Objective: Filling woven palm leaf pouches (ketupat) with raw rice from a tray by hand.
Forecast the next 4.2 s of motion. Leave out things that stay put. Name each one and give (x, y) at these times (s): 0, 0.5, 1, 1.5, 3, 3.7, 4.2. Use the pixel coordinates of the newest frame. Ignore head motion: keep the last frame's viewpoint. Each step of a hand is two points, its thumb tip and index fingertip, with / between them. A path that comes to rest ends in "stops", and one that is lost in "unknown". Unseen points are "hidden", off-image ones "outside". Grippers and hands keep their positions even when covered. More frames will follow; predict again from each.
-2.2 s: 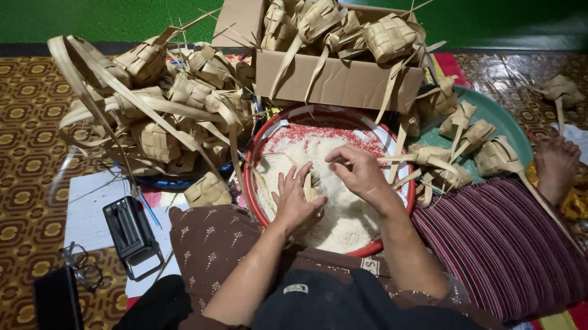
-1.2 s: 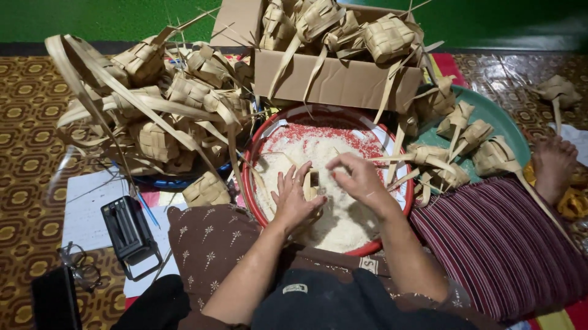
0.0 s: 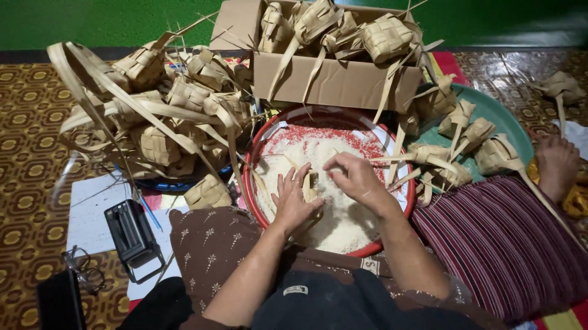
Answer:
right hand: (333, 178)/(326, 173) (325, 242)/(326, 218) (335, 200)/(328, 193) (335, 185)/(331, 175) (335, 234)/(333, 223) (334, 171)/(330, 166) (329, 236)/(326, 231)

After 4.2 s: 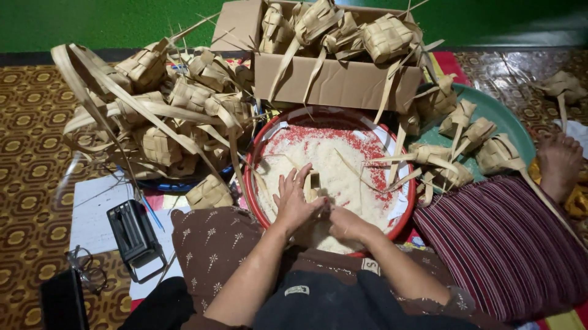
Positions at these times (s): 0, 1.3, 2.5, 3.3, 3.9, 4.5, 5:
right hand: (330, 236)/(327, 231) (328, 238)/(331, 234) (328, 238)/(330, 232) (333, 176)/(329, 173) (332, 228)/(326, 223) (326, 179)/(321, 174) (317, 239)/(329, 231)

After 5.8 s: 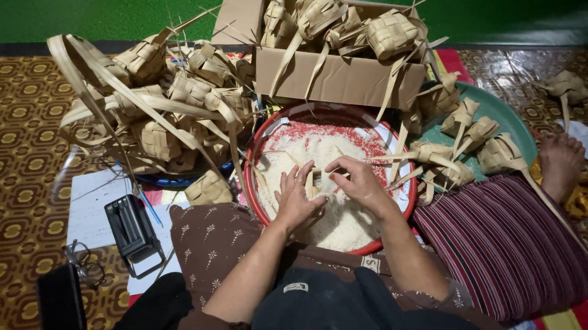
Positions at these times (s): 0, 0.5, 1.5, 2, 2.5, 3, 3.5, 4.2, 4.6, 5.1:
right hand: (332, 176)/(325, 172) (324, 244)/(331, 229) (341, 208)/(344, 198) (335, 227)/(325, 218) (329, 176)/(323, 173) (322, 248)/(329, 228) (334, 202)/(326, 195) (328, 235)/(326, 208) (334, 230)/(324, 226) (331, 170)/(323, 167)

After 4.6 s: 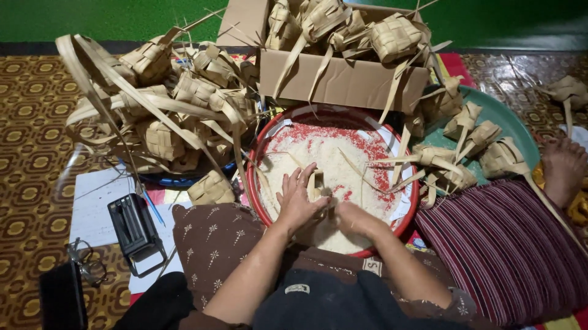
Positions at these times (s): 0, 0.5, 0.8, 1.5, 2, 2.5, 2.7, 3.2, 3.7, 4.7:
woven palm leaf pouch (ketupat): (315, 190) (315, 190) (316, 189) (316, 190) (316, 190) (314, 189) (315, 190) (312, 192) (313, 192) (300, 184)
left hand: (331, 202)/(317, 165) (331, 202)/(316, 165) (332, 202)/(318, 166) (332, 203)/(317, 165) (329, 203)/(315, 166) (328, 204)/(314, 166) (329, 206)/(317, 167) (323, 201)/(314, 167) (323, 202)/(318, 169) (306, 190)/(297, 157)
right hand: (336, 232)/(326, 228) (334, 171)/(326, 169) (340, 218)/(343, 205) (336, 182)/(329, 178) (331, 214)/(323, 206) (323, 206)/(327, 176) (331, 186)/(338, 167) (322, 172)/(334, 152) (403, 167)/(399, 158) (311, 167)/(302, 154)

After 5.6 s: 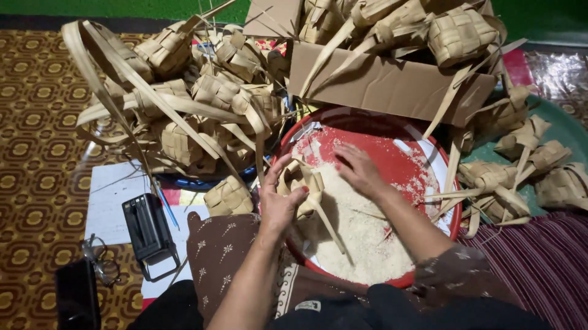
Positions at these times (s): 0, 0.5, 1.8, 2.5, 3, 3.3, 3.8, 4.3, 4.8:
woven palm leaf pouch (ketupat): (301, 188) (301, 190) (344, 211) stops
left hand: (308, 191)/(288, 157) (302, 189)/(282, 154) (354, 218)/(344, 184) (362, 230)/(347, 183) (363, 230)/(348, 182) (363, 230)/(348, 182) (366, 233)/(350, 184) stops
right hand: (336, 168)/(333, 152) (301, 216)/(299, 184) (350, 219)/(347, 199) (364, 231)/(363, 214) (388, 193)/(373, 188) (364, 239)/(360, 217) (377, 202)/(370, 189) (367, 248)/(362, 231) (377, 213)/(369, 202)

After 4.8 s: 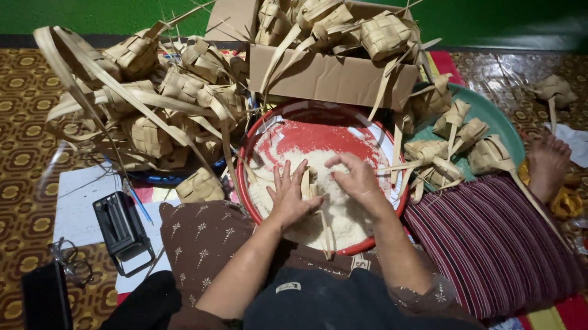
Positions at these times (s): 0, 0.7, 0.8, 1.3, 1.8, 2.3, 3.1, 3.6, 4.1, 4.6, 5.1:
right hand: (331, 182)/(323, 173) (316, 234)/(313, 212) (319, 220)/(314, 205) (338, 166)/(327, 161) (324, 222)/(318, 204) (332, 177)/(325, 169) (321, 219)/(323, 214) (328, 217)/(326, 213) (327, 217)/(326, 190) (329, 207)/(322, 200) (333, 186)/(329, 179)

